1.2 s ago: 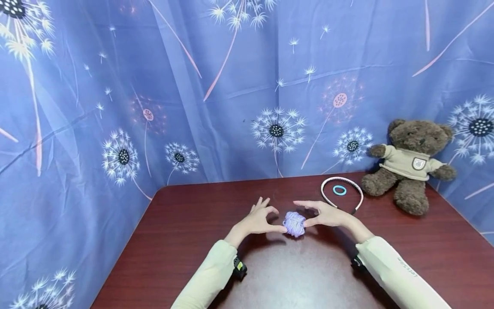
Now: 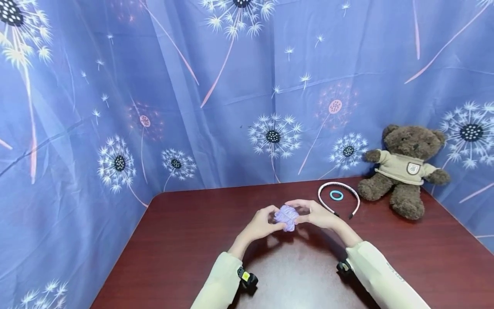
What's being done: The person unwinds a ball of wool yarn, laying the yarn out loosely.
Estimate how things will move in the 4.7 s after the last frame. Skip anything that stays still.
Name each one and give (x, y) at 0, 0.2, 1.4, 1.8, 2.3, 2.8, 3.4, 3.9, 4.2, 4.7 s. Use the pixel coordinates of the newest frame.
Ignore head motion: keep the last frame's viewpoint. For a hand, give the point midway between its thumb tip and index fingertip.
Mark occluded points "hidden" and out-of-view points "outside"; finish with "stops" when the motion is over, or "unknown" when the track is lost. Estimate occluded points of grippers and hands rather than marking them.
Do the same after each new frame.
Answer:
purple yarn ball: (286, 217) (282, 203) (276, 183) (278, 185) (277, 184) (268, 178) (257, 174) (252, 173) (249, 173) (244, 173)
left hand: (287, 221) (281, 204) (276, 182) (282, 183) (280, 183) (266, 178) (255, 174) (249, 174) (246, 174) (240, 174)
right hand: (293, 212) (288, 199) (287, 178) (282, 182) (284, 182) (291, 177) (291, 177) (298, 174) (304, 172) (319, 169)

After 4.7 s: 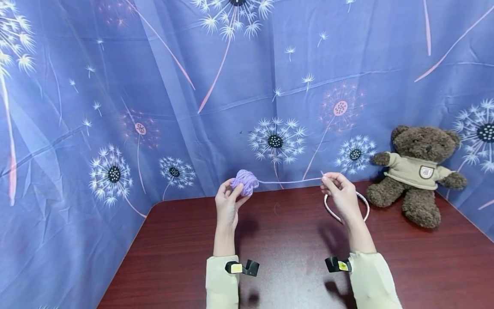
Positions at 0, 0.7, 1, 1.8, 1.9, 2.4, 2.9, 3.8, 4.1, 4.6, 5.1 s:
purple yarn ball: (245, 182) (238, 183) (231, 182) (234, 181) (235, 180) (243, 179) (260, 182) (263, 183) (261, 182) (247, 179) (243, 180)
left hand: (241, 182) (234, 183) (228, 183) (229, 182) (230, 182) (238, 181) (254, 182) (257, 182) (255, 182) (243, 180) (239, 181)
right hand: (325, 177) (345, 176) (351, 176) (347, 179) (344, 180) (325, 181) (277, 194) (278, 199) (278, 199) (298, 188) (325, 183)

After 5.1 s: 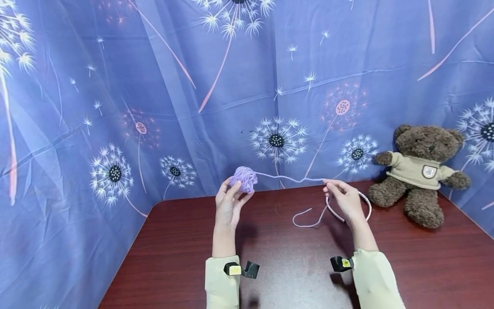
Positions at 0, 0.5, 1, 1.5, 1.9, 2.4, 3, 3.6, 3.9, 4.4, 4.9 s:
purple yarn ball: (244, 179) (243, 180) (257, 182) (267, 184) (256, 182) (246, 180) (242, 180) (234, 180) (236, 180) (235, 181) (249, 181)
left hand: (240, 180) (239, 181) (252, 183) (263, 184) (252, 183) (242, 182) (238, 183) (230, 183) (232, 184) (232, 184) (245, 183)
right hand: (326, 182) (345, 183) (317, 183) (282, 195) (291, 191) (308, 185) (340, 178) (351, 178) (356, 178) (363, 180) (324, 182)

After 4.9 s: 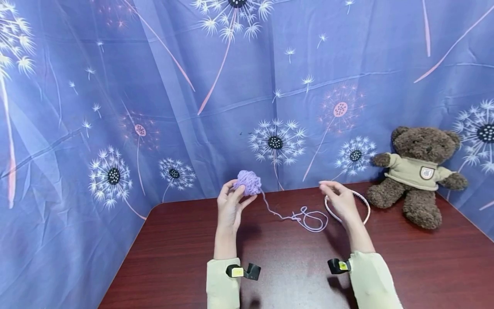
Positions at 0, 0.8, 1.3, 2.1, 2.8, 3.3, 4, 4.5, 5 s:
purple yarn ball: (248, 183) (266, 186) (283, 221) (283, 227) (282, 225) (260, 203) (254, 198) (262, 199) (268, 205)
left hand: (244, 185) (262, 188) (279, 195) (287, 219) (288, 227) (267, 204) (260, 197) (271, 199) (277, 203)
right hand: (323, 184) (305, 189) (299, 192) (320, 186) (330, 185) (353, 182) (320, 187) (268, 209) (287, 198)

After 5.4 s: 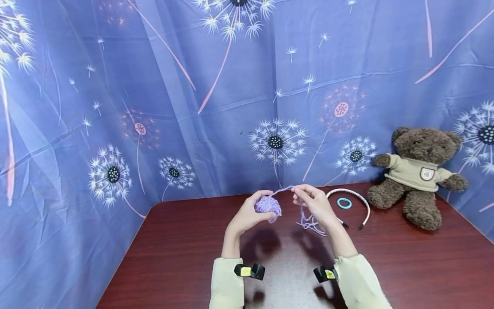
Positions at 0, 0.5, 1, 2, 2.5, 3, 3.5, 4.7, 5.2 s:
purple yarn ball: (268, 207) (255, 202) (251, 201) (259, 200) (255, 199) (248, 198) (244, 198) (256, 198) (254, 199)
left hand: (277, 205) (266, 200) (260, 198) (268, 196) (264, 195) (258, 194) (254, 194) (265, 194) (263, 194)
right hand: (296, 190) (312, 184) (336, 179) (294, 190) (279, 201) (310, 187) (346, 181) (301, 188) (280, 200)

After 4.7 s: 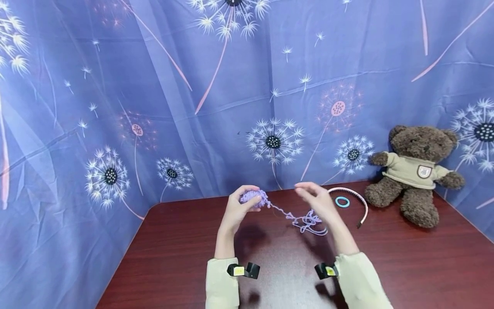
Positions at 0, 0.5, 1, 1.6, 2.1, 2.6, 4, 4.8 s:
purple yarn ball: (254, 198) (252, 199) (245, 197) (239, 196) (245, 197) (254, 198) (248, 198) (245, 196)
left hand: (262, 194) (261, 194) (253, 193) (248, 193) (253, 193) (262, 193) (256, 193) (251, 190)
right hand: (299, 188) (278, 200) (309, 185) (337, 180) (318, 186) (284, 196) (306, 186) (330, 182)

